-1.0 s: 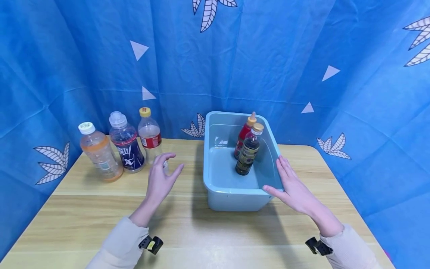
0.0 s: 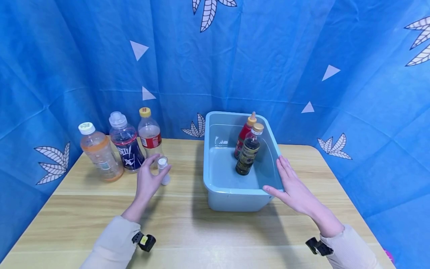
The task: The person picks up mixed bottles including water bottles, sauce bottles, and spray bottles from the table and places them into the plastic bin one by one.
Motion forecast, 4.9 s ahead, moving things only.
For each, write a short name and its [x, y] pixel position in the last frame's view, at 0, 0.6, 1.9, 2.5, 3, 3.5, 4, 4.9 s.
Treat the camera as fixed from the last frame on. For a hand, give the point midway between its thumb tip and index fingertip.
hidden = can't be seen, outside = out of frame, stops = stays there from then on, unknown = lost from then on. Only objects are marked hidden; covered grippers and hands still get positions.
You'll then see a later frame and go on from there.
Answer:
small clear bottle with white cap: [164, 171] [164, 171] [167, 172] [171, 172] [176, 168] [182, 162] [195, 155] [209, 149]
left hand: [161, 160] [159, 160] [163, 159] [167, 159] [171, 153] [179, 146] [192, 139] [209, 132]

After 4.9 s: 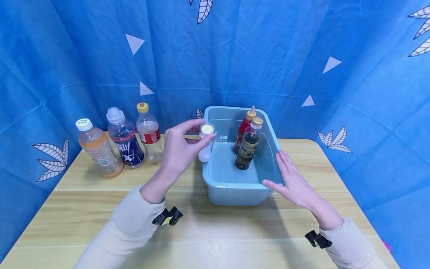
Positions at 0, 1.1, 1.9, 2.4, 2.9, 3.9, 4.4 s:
small clear bottle with white cap: [206, 144] [235, 153] [246, 156] [250, 160] [250, 164] [251, 172] [251, 174]
left hand: [208, 128] [238, 137] [251, 142] [254, 147] [254, 151] [254, 164] [253, 168]

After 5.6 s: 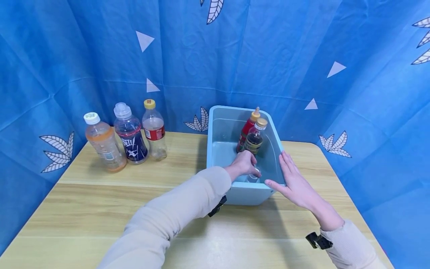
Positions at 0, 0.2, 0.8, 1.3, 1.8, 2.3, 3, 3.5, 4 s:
left hand: [256, 169] [257, 168] [258, 160] [253, 155] [237, 151] [222, 152] [188, 155] [161, 152] [131, 147]

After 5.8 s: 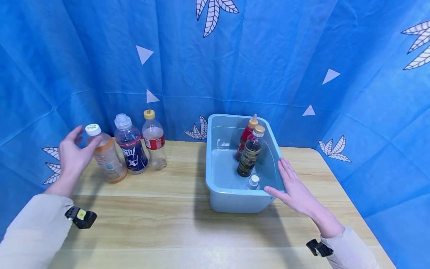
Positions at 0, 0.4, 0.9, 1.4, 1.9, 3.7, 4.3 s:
orange-labeled drink bottle with white cap: [107, 155] [107, 154] [107, 155] [108, 157] [111, 160] [166, 157] [178, 148]
left hand: [83, 129] [85, 128] [86, 128] [86, 130] [90, 133] [155, 126] [171, 115]

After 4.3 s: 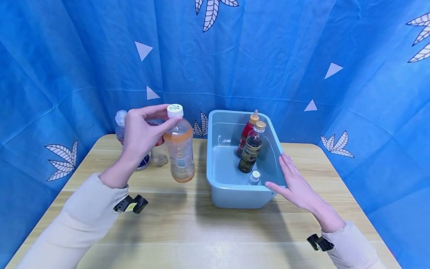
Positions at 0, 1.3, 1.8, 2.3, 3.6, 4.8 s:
orange-labeled drink bottle with white cap: [179, 145] [208, 116] [218, 111] [224, 111] [228, 123] [229, 129]
left hand: [171, 111] [206, 74] [217, 70] [225, 74] [230, 93] [228, 105]

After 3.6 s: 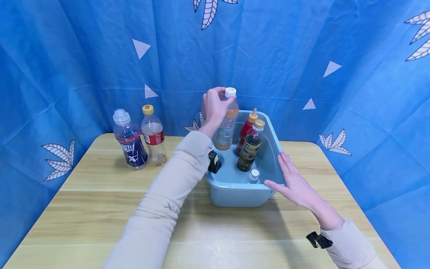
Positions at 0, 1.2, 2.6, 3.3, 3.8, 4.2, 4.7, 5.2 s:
orange-labeled drink bottle with white cap: [227, 122] [228, 127] [228, 131] stops
left hand: [229, 92] [226, 103] [226, 110] [225, 109] [225, 108] [227, 103] [230, 98] [228, 100]

